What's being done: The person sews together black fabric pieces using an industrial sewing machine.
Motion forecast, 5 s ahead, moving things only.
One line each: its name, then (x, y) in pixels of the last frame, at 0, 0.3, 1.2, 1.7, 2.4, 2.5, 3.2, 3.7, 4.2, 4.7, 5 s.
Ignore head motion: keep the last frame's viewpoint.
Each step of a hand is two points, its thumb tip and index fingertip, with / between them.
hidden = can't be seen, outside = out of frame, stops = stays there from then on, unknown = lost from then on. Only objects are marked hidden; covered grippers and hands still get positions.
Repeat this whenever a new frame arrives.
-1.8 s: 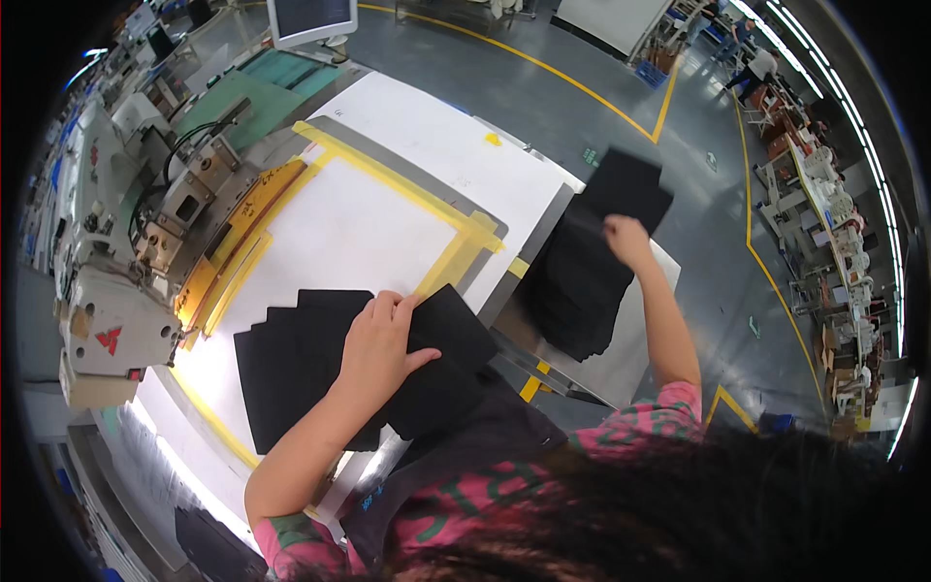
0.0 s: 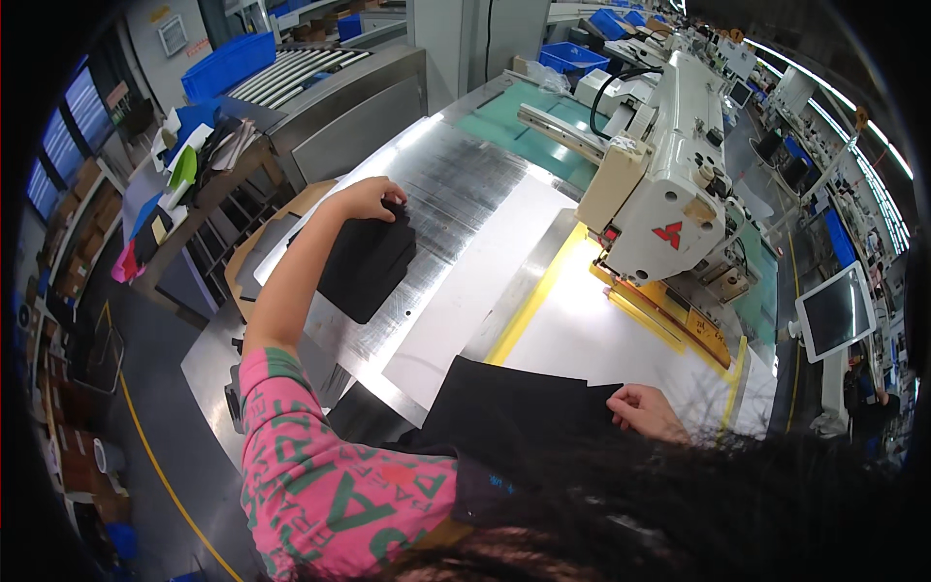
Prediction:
stack of black fabric pieces: (516, 412) (520, 410) (525, 428) (525, 428) (525, 428) (525, 428) (525, 428) (525, 428) (525, 428) (536, 424) (561, 419)
black fabric piece: (365, 262) (367, 261) (526, 303) (572, 282) (646, 315) stops
left hand: (393, 214)/(405, 201) (392, 214)/(399, 200) (534, 235)/(535, 238) (557, 239)/(559, 227) (609, 360)/(630, 317) (609, 360)/(630, 316) (606, 356)/(627, 320) (608, 359)/(627, 322) (609, 352)/(627, 318) (612, 338)/(628, 318) (590, 342)/(579, 336)
right hand: (611, 401)/(613, 408) (613, 391)/(612, 396) (564, 315)/(581, 265) (603, 324)/(598, 309) (635, 355)/(660, 328) (635, 353)/(662, 325) unknown

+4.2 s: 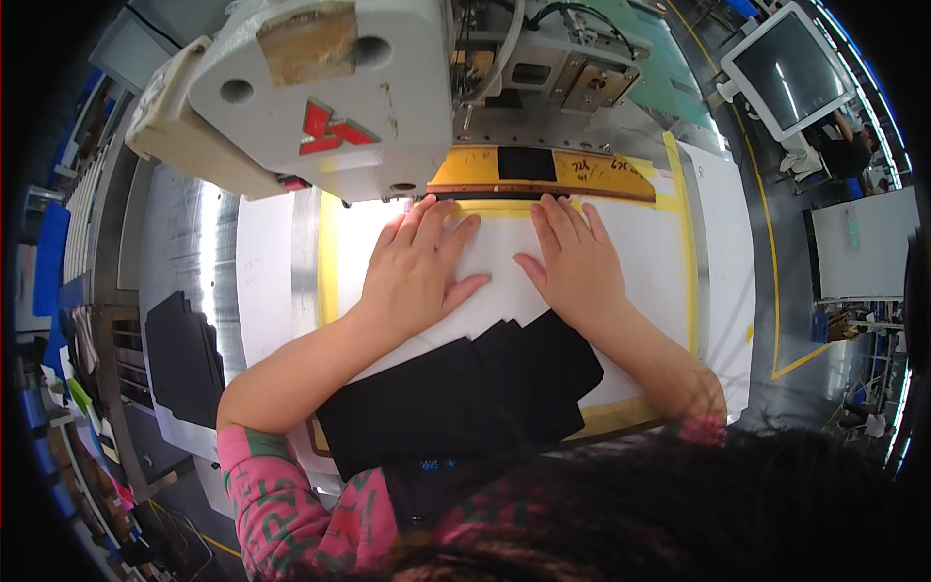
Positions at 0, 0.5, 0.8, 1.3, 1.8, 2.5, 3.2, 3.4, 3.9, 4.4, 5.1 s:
stack of black fabric pieces: (460, 391) (452, 393) (482, 383) stops
black fabric piece: hidden hidden (432, 368) (492, 290) (494, 255) (496, 254) (494, 254) (490, 258) stops
left hand: (475, 274)/(471, 219) (468, 255)/(472, 219) (414, 320)/(413, 298) (452, 263)/(465, 242) (470, 278)/(459, 221) (468, 276)/(456, 218) (465, 275)/(451, 216) (469, 275)/(455, 217) (474, 287)/(453, 215) stops
right hand: (524, 255)/(538, 208) (445, 401)/(453, 378) (488, 310)/(504, 315) (514, 231)/(516, 217) (507, 197)/(516, 186) (522, 203)/(525, 182) (550, 242)/(548, 203) (498, 256)/(492, 213) stops

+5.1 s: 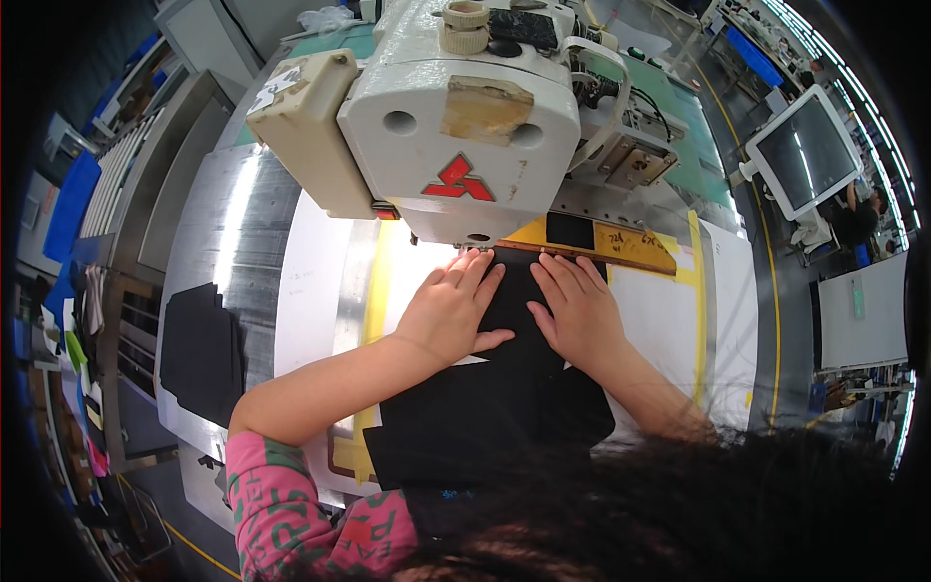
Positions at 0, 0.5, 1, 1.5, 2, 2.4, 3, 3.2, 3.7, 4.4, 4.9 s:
stack of black fabric pieces: (486, 422) (486, 422) (486, 422) (486, 422) (486, 422) (486, 422) (486, 422) (486, 422) (486, 422) (486, 422) (534, 441)
black fabric piece: (519, 306) (521, 305) (518, 307) (515, 308) (520, 307) (518, 304) (508, 300) (498, 300) (505, 299) stops
left hand: (505, 333)/(496, 266) (504, 333)/(497, 264) (496, 334)/(490, 265) (493, 330)/(488, 265) (494, 322)/(479, 264) (543, 344)/(552, 286) (568, 342)/(568, 281) (562, 345)/(557, 282) (566, 342)/(563, 283) (549, 307)/(547, 295) (534, 445)/(533, 391)
right hand: (533, 306)/(538, 265) (534, 309)/(538, 264) (531, 311)/(536, 265) (533, 312)/(536, 269) (559, 313)/(562, 273) (582, 329)/(586, 284) (590, 326)/(592, 282) (589, 327)/(588, 283) (596, 323)/(593, 285) (574, 355)/(568, 328) (513, 367)/(501, 318)

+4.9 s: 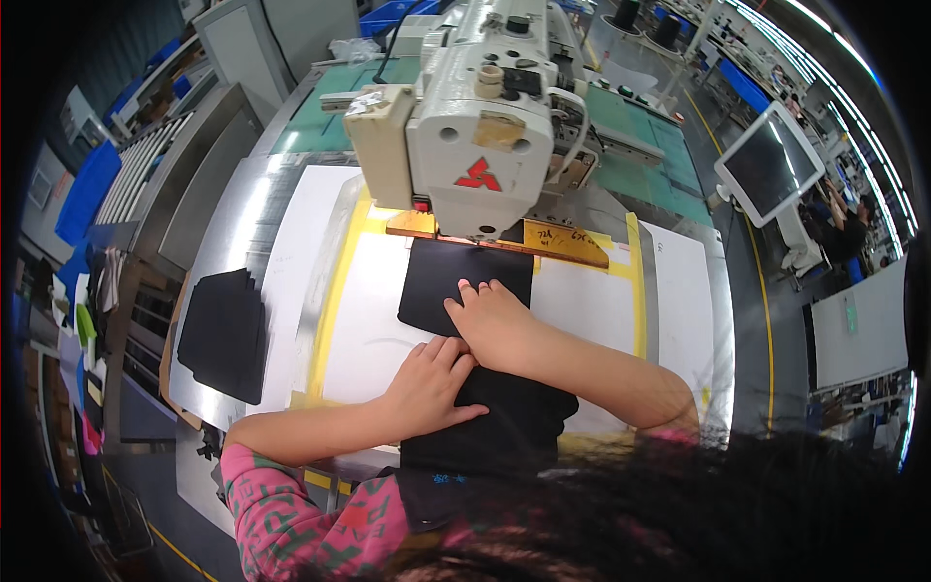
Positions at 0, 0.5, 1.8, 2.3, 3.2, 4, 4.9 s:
stack of black fabric pieces: (487, 415) (496, 412) (388, 368) (404, 375) (403, 377) (397, 384) (397, 384)
black fabric piece: (465, 288) (461, 253) hidden hidden hidden hidden hidden
black fabric piece: hidden hidden hidden (234, 319) (247, 312) (333, 292) (348, 252)
left hand: (479, 408)/(475, 355) (497, 392)/(511, 329) (401, 350)/(405, 304) (223, 278)/(226, 257) (236, 260)/(242, 251) (320, 246)/(324, 245) (335, 226)/(336, 215)
right hand: (466, 343)/(457, 302) (478, 270)/(481, 251) (623, 485)/(618, 477) (581, 426)/(569, 412) (407, 345)/(396, 338) (384, 298)/(358, 276) (380, 277)/(374, 267)

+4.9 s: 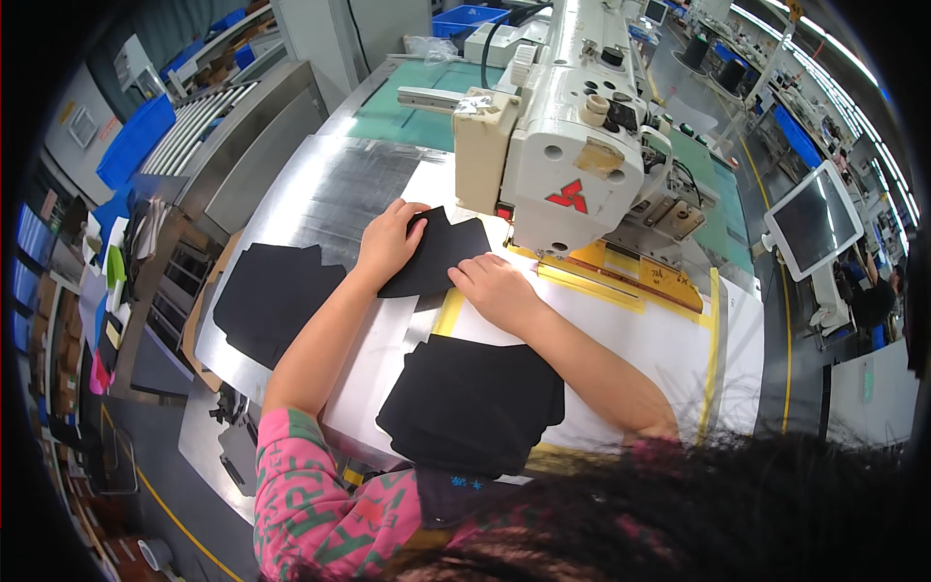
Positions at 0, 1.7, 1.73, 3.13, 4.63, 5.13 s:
black fabric piece: (432, 253) (582, 276) (582, 276) (585, 279) hidden hidden
black fabric piece: hidden hidden hidden hidden (521, 382) (557, 351)
left hand: (420, 221)/(422, 210) (559, 325)/(569, 276) (558, 325)/(568, 276) (554, 330)/(563, 286) (523, 368)/(519, 336) (565, 305)/(571, 292)
right hand: (466, 286)/(461, 274) (579, 314)/(605, 275) (579, 314)/(605, 275) (585, 331)/(612, 294) (566, 364)/(568, 356) (597, 310)/(596, 304)

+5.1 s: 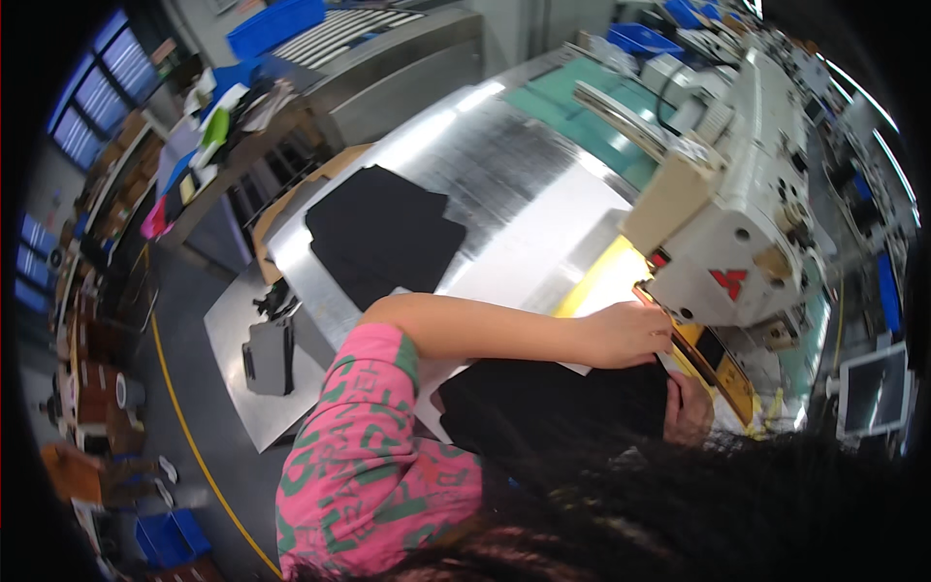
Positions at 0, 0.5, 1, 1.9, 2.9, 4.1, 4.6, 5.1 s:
black fabric piece: (618, 400) (646, 380) (644, 382) (642, 380) (642, 379) (635, 377) stops
left hand: (647, 362)/(657, 353) (619, 382)/(639, 349) (616, 380)/(638, 344) (614, 377)/(643, 336) (611, 372)/(640, 331) stops
right hand: (669, 379)/(671, 373) (672, 352)/(678, 350) (671, 347)/(673, 345) (666, 342)/(676, 341) (663, 404)/(687, 380) (642, 386)/(666, 356) stops

